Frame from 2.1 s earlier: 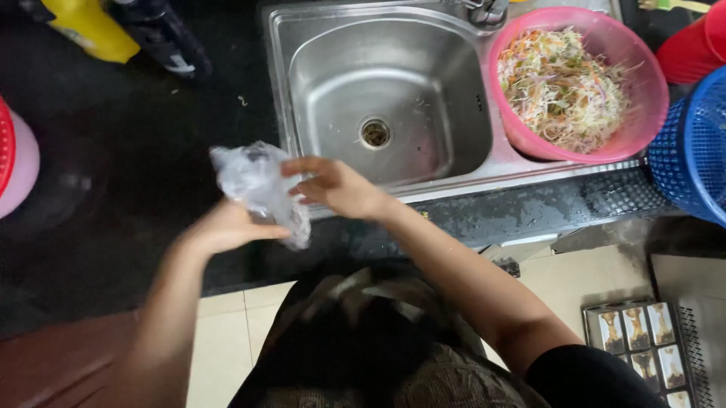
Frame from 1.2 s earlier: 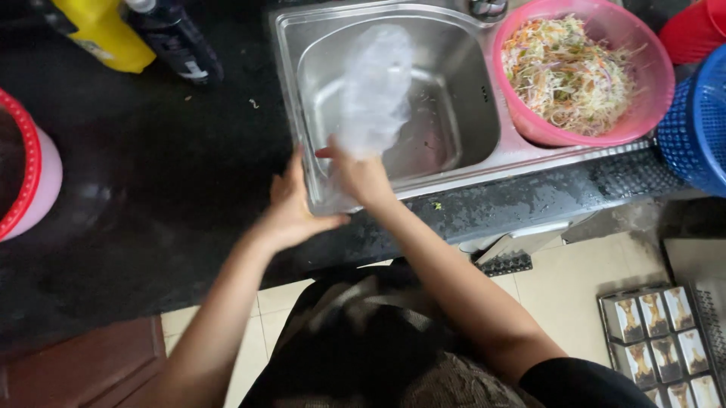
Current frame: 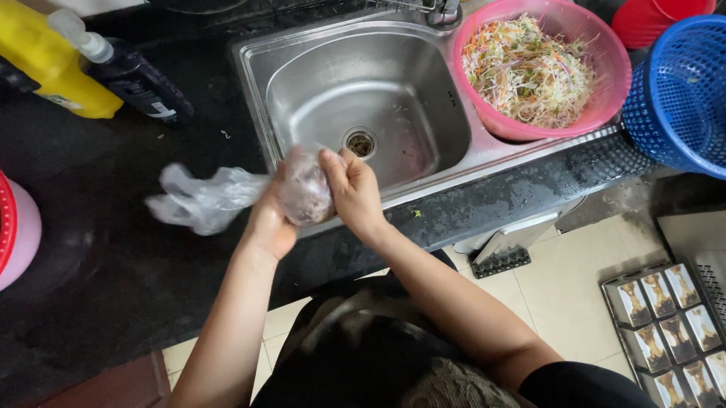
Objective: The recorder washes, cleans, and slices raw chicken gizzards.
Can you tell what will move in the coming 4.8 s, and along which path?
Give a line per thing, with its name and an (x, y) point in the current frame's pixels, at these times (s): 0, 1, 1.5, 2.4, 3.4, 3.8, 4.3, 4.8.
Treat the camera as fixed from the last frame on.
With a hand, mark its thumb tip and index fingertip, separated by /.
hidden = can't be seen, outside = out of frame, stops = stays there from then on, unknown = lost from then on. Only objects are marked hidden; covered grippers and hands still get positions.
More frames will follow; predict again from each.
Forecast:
clear plastic bag of gizzards: (267, 193) (296, 205) (332, 169) (305, 162) (286, 169) (298, 162) (290, 173) (264, 147)
left hand: (279, 160)/(298, 151) (316, 168)/(344, 157) (342, 155)/(366, 146) (309, 152)/(330, 137) (303, 153)/(326, 151) (307, 153)/(333, 148) (303, 162)/(326, 159) (283, 139)/(286, 140)
right hand: (324, 157)/(322, 174) (317, 164)/(322, 150) (369, 143)/(376, 111) (356, 140)/(355, 114) (321, 160)/(328, 145) (333, 132)/(336, 146) (329, 147)/(330, 139) (344, 164)/(341, 155)

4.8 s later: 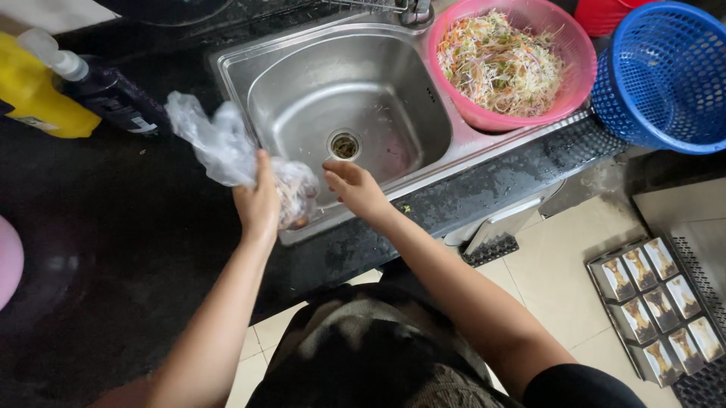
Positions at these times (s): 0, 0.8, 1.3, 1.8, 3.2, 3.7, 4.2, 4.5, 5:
clear plastic bag of gizzards: (244, 164) (255, 207) (236, 234) (249, 224) (257, 250) (282, 226) (363, 109) (367, 134) (374, 139)
left hand: (263, 155)/(266, 155) (228, 212)/(230, 193) (166, 244)/(185, 235) (197, 237)/(210, 244) (234, 303)/(191, 248) (264, 262)/(197, 226) (332, 146)/(282, 92) (337, 158)/(319, 111) (345, 155)/(344, 156)
right hand: (328, 174)/(324, 164) (265, 202)/(275, 180) (271, 258)/(267, 226) (288, 165)/(274, 167) (310, 235)/(300, 183) (337, 222)/(324, 170) (411, 117)/(396, 72) (405, 134)/(393, 107) (403, 113)/(405, 105)

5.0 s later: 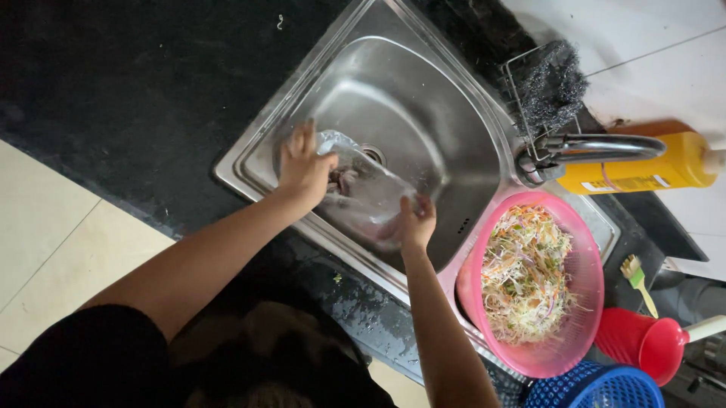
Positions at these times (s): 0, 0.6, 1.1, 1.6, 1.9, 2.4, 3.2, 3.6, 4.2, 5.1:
clear plastic bag of gizzards: (361, 190) (347, 193) (334, 188) (327, 183) (317, 184) (301, 181) stops
raw chicken gizzard: hidden hidden hidden hidden hidden (408, 170) (437, 157) (434, 147) (421, 146) (424, 137)
metal faucet handle: (542, 171) (542, 171) (542, 171) (521, 167) (518, 172) stops
left hand: (325, 172)/(324, 171) (340, 181)/(340, 181) (349, 185)/(350, 179) (340, 184)/(341, 181) (335, 197)/(334, 196) (400, 194)/(408, 165) (435, 154)/(439, 159) (438, 148)/(436, 146) (416, 144)/(408, 132) (429, 141)/(428, 141)
right hand: (404, 201)/(413, 197) (456, 186)/(464, 173) (527, 180)/(520, 178) (523, 170)/(514, 168) (520, 172)/(510, 172) (514, 177)/(513, 174) (442, 153)/(425, 151) (443, 147)/(424, 147) (435, 126)/(435, 146) (430, 136)/(421, 140)

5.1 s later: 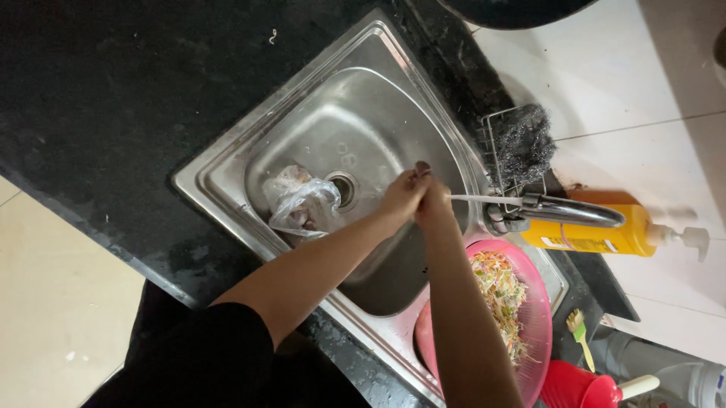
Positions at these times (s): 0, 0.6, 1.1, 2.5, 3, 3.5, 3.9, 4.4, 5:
raw chicken gizzard: (422, 172) (409, 157) (422, 171) (414, 162) (412, 171) (407, 174) (421, 172) (436, 169) (440, 174)
left hand: (430, 178)/(426, 177) (413, 157)/(413, 164) (408, 183)/(407, 165) (403, 152)/(408, 153) (405, 156)/(407, 164) (397, 153)/(404, 158) (412, 154)/(410, 177) (412, 160)/(413, 177) (469, 173)/(465, 189)
right hand: (426, 172)/(416, 174) (426, 201)/(446, 187) (433, 171)/(425, 172) (425, 172)/(414, 168) (422, 165)/(418, 173) (428, 170)/(414, 176) (440, 160)/(418, 172) (417, 170)/(416, 169) (463, 193)/(460, 192)

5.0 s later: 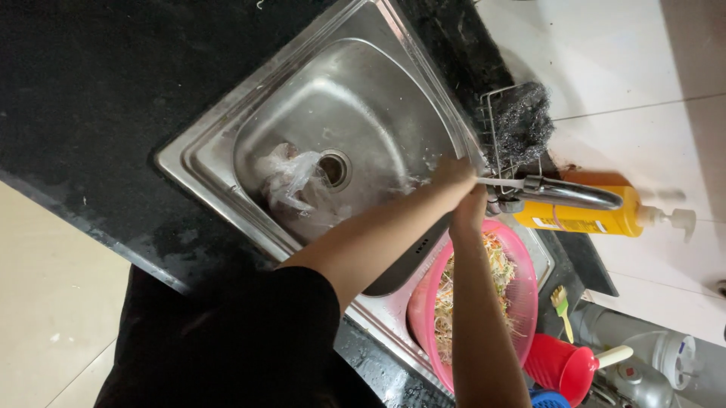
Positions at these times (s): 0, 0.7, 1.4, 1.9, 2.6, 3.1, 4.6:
blue plastic colander: (549, 400) (549, 400) (549, 400) (549, 400) (549, 400) (549, 400) outside
raw chicken gizzard: (438, 157) (441, 162) (454, 170) (454, 184) (447, 179) (461, 240) (550, 392)
left hand: (467, 156)/(463, 172) (442, 151)/(444, 170) (448, 180)/(439, 190) (436, 204)/(449, 183) (474, 200)/(470, 195) (443, 170)/(445, 167) (345, 216)/(348, 199)
right hand: (461, 176)/(458, 175) (449, 165)/(441, 167) (474, 165)/(459, 156) (463, 193)/(462, 184) (466, 205)/(473, 198) (496, 278)/(498, 271) (525, 366)/(534, 365)

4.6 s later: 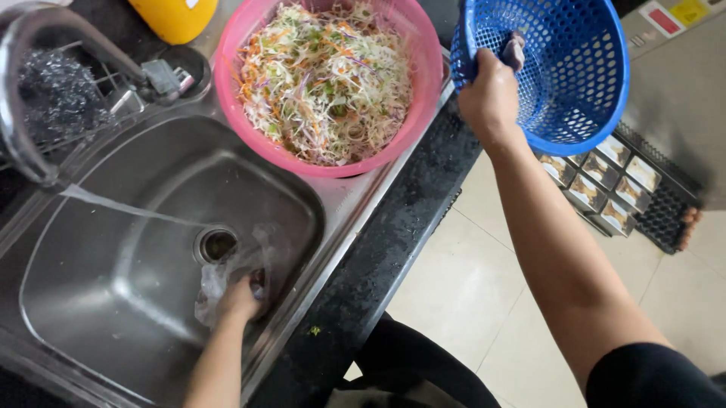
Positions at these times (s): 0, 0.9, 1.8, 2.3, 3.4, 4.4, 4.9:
blue plastic colander: (542, 66) outside outside stops
raw chicken gizzard: (515, 51) outside outside stops
raw chicken gizzard: (258, 283) hidden (148, 263) (129, 244) (123, 276) (106, 283) (110, 282)
left hand: (269, 295)/(259, 278) (231, 315)/(224, 305) (140, 246)/(151, 243) (74, 260)/(116, 250) (88, 279)/(103, 265) (81, 292)/(99, 276) (85, 297)/(103, 281)
right hand: (472, 79)/(474, 60) outside (134, 265)/(131, 257) (109, 221)/(125, 235) (103, 271)/(96, 260) (92, 278)/(100, 276) (90, 251)/(120, 264)

